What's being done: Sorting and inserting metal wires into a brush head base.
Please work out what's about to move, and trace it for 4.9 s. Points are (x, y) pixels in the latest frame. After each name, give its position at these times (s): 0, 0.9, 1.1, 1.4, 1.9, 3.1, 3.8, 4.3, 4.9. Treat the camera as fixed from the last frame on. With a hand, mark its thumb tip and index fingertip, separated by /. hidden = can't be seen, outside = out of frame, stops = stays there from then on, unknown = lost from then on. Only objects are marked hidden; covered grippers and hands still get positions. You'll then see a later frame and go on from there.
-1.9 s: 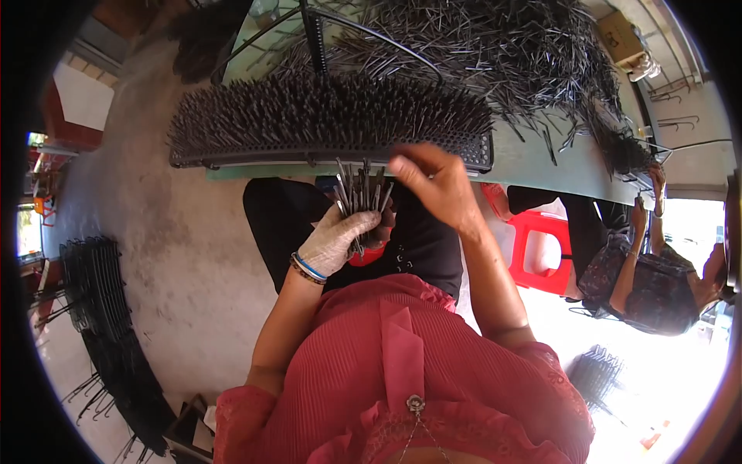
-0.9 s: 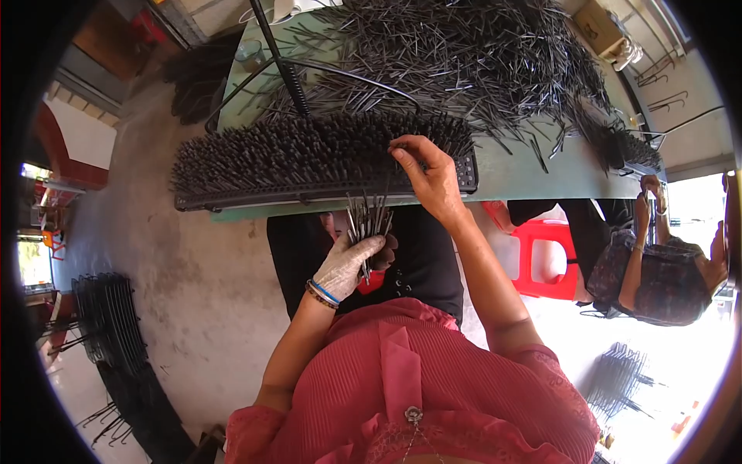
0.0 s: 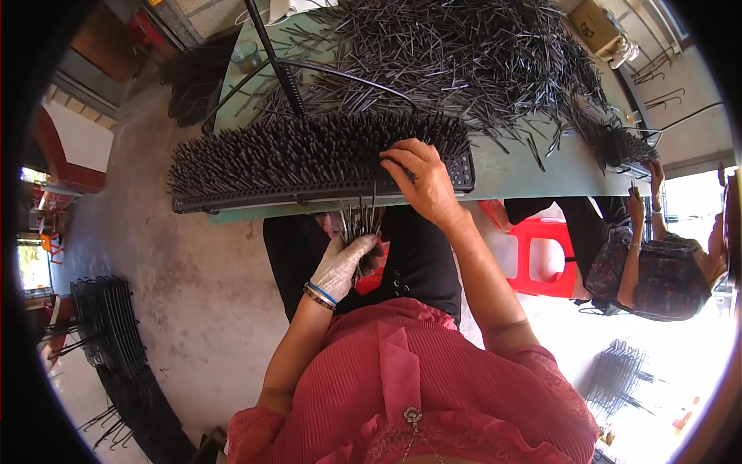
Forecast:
bundle of dark metal wires: (359, 226) (379, 227) stops
left hand: (369, 236)/(375, 236) (391, 240)/(399, 233) (389, 238)/(398, 234) (387, 239)/(396, 232) (394, 247)/(402, 235) (391, 230)/(398, 223) (389, 232)/(396, 226) unknown
right hand: (388, 167)/(386, 156) (409, 157)/(417, 137) (405, 156)/(411, 140) (396, 163)/(399, 152) (399, 180)/(397, 176) (428, 140)/(427, 137) (406, 159)/(406, 149) (401, 169)/(407, 154) (403, 161)/(402, 147)

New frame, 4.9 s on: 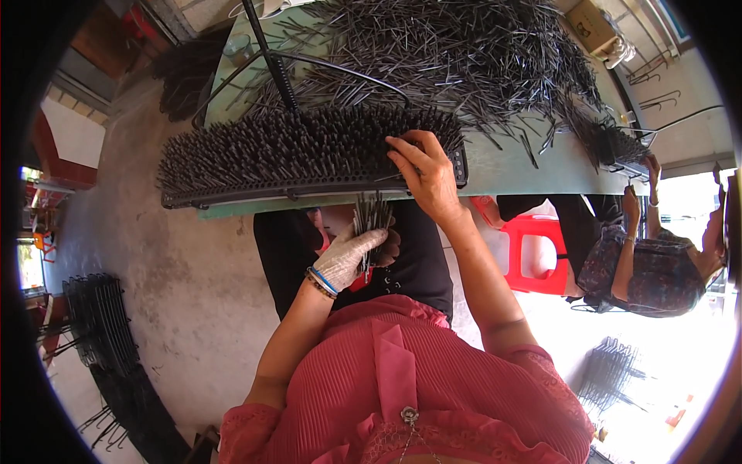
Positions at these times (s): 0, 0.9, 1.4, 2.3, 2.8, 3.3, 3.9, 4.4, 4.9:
bundle of dark metal wires: (371, 220) (359, 222) (365, 217) (367, 217) (364, 218) (378, 198) (386, 216) (387, 210) (407, 198)
left hand: (382, 231)/(391, 224) (373, 233)/(379, 225) (380, 228)/(388, 216) (382, 227)/(388, 221) (378, 224)/(385, 216) (406, 208)/(411, 195) (402, 228)/(405, 222) (404, 222)/(410, 215) (422, 207)/(427, 205)
right hand: (395, 155)/(395, 142) (402, 184)/(393, 165) (424, 147)/(431, 127) (407, 154)/(406, 139) (408, 156)/(409, 142) (427, 191)/(393, 179) (406, 205)/(403, 205) (412, 204)/(410, 203) (463, 128)/(465, 121)

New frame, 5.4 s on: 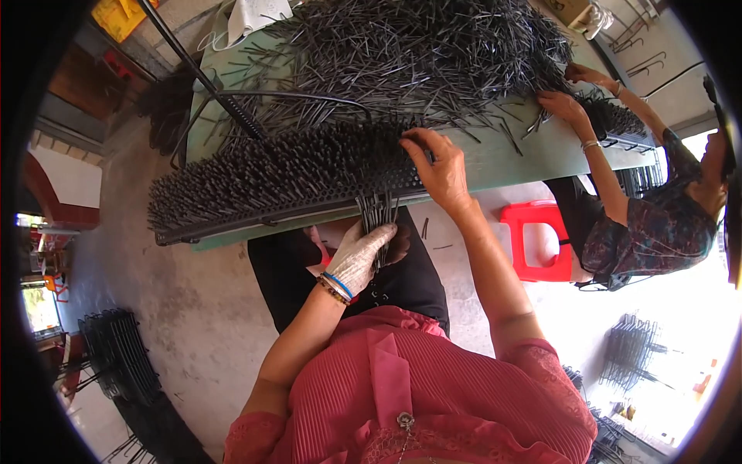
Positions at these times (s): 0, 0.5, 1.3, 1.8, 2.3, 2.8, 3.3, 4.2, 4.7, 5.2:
bundle of dark metal wires: (377, 216) (380, 216) (387, 214) (386, 210) (384, 213) (384, 211) stops
left hand: (390, 225)/(394, 223) (395, 230)/(399, 227) (398, 225)/(404, 221) (398, 221)/(406, 216) (398, 226)/(405, 218) (398, 227)/(403, 219) (404, 221)/(412, 211) (400, 218)/(407, 215) stops
right hand: (408, 143)/(410, 133) (399, 149)/(396, 136) (401, 184)/(400, 181) (425, 132)/(426, 125) (416, 144)/(416, 133) (407, 151)/(399, 136) (410, 193)/(411, 190) (437, 142)/(441, 130) (428, 151)/(428, 139) (424, 156)/(425, 145)

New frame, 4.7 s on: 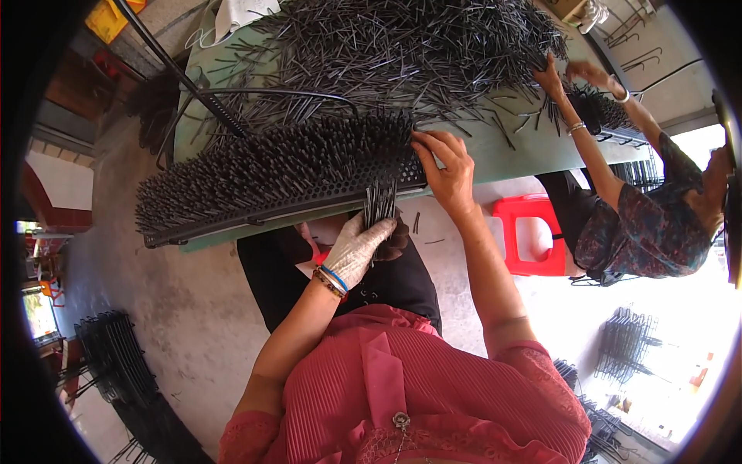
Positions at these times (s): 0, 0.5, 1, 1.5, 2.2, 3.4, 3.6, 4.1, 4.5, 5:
bundle of dark metal wires: (379, 206) (378, 207) (378, 210) (362, 209) (364, 210) (360, 207) (369, 209) stops
left hand: (390, 221)/(396, 216) (388, 219)/(394, 217) (388, 223)/(394, 216) (376, 217)/(384, 211) (376, 220)/(384, 213) (373, 213)/(383, 211) (378, 214)/(388, 212) stops
right hand: (417, 146)/(417, 134) (412, 151)/(414, 140) (390, 188)/(394, 181) (396, 147)/(401, 138) (369, 145)/(377, 132) (395, 175)/(393, 174) (403, 139)/(407, 128) (393, 136)/(397, 126) (395, 138)/(398, 127) (395, 143)/(398, 133)

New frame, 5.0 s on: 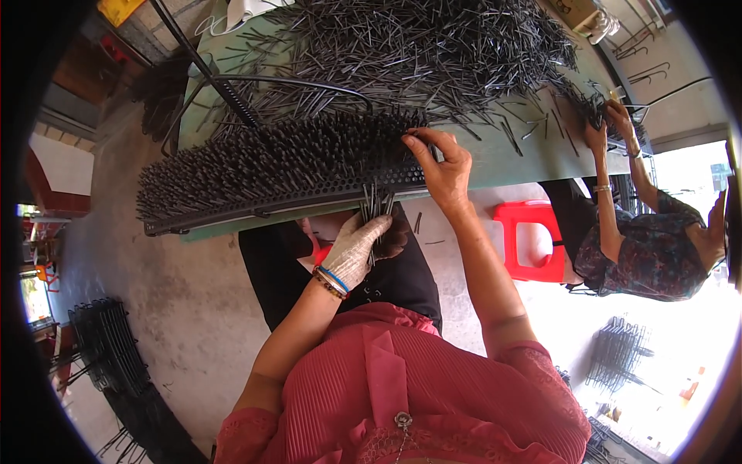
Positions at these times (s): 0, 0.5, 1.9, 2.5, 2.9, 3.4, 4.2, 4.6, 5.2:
right hand: (408, 142)/(411, 132) (399, 149)/(401, 135) (396, 175)/(401, 166) (435, 132)/(436, 125) (428, 138)/(427, 128) (423, 143)/(422, 134) (414, 153)/(413, 137) (415, 157)/(414, 143) (394, 184)/(399, 175)

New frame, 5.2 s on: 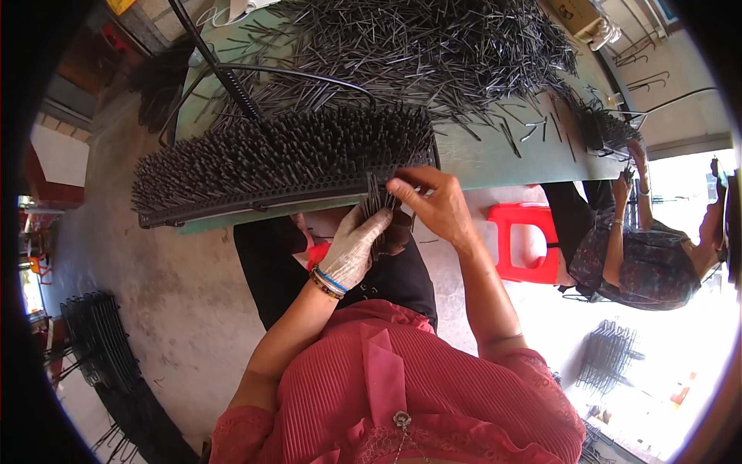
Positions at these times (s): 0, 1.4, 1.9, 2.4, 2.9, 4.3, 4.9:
right hand: (396, 181)/(401, 172) (371, 161)/(369, 149) (398, 171)/(395, 167) (403, 136)/(401, 128) (392, 149)/(389, 136) (415, 158)/(414, 151) (406, 151)/(406, 136)

